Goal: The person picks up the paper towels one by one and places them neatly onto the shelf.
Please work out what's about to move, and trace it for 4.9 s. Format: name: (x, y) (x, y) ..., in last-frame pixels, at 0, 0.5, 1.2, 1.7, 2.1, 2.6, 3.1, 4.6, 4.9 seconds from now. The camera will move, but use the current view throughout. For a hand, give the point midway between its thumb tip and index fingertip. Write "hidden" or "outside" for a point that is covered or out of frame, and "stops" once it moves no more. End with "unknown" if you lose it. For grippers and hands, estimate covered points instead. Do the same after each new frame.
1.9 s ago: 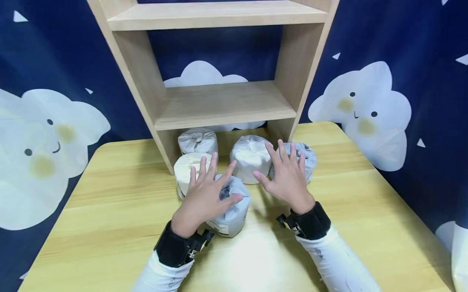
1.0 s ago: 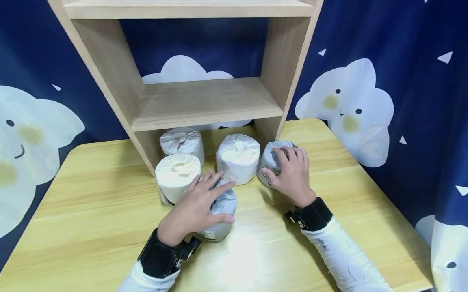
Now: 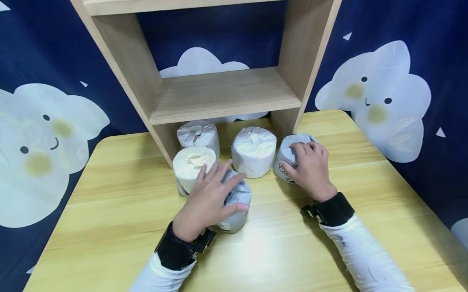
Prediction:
grey wrapped paper roll with cartoon print: (295, 158) (292, 161) (289, 162) (290, 160) (291, 159) (292, 157) (289, 156) (283, 136) (284, 130)
left hand: (245, 191) (233, 180) (222, 170) (220, 168) unknown
right hand: (287, 156) (286, 158) (284, 162) (288, 161) (288, 159) (285, 157) (282, 157) (273, 137) (272, 130)

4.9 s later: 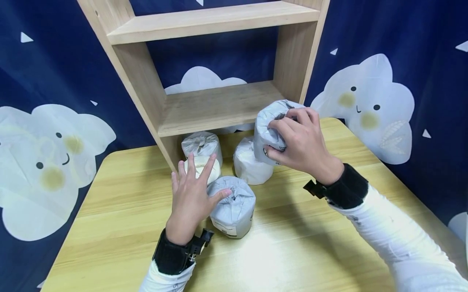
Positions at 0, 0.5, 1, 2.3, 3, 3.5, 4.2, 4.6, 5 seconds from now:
grey wrapped paper roll with cartoon print: (280, 133) (278, 121) (275, 111) (271, 98) (267, 90) (266, 87) (269, 85) stops
right hand: (270, 135) (268, 123) (264, 111) (262, 93) (259, 82) (256, 78) (258, 75) (259, 74) (261, 73)

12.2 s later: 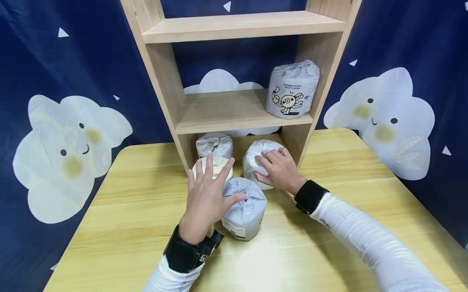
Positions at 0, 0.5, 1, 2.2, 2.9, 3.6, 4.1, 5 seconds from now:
white wrapped paper roll: (264, 164) (265, 163) (267, 162) (269, 159) (270, 158) (268, 156) (266, 151) (265, 139)
right hand: (256, 164) (257, 165) (259, 164) (262, 161) (262, 161) (261, 160) (258, 157) (257, 143)

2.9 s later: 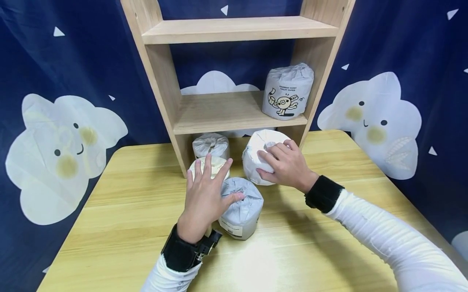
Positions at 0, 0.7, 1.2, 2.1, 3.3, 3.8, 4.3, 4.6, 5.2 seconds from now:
white wrapped paper roll: (266, 157) (265, 155) (263, 151) (262, 138) (260, 128) (259, 122) (257, 118) (257, 116) (255, 113)
right hand: (259, 160) (257, 160) (255, 156) (254, 143) (252, 131) (251, 123) (249, 119) (248, 117) (246, 114)

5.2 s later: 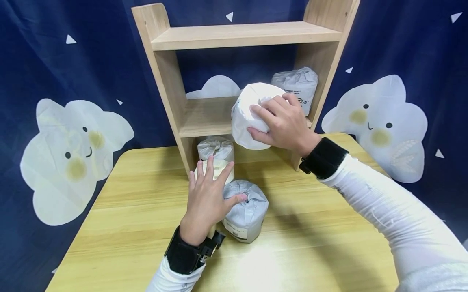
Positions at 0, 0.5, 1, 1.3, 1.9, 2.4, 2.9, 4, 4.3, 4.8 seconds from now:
white wrapped paper roll: (260, 116) (257, 111) (256, 107) (255, 105) (251, 102) (249, 102) (247, 100) stops
right hand: (251, 116) (248, 110) (247, 105) (246, 103) (241, 97) (239, 96) (236, 93) stops

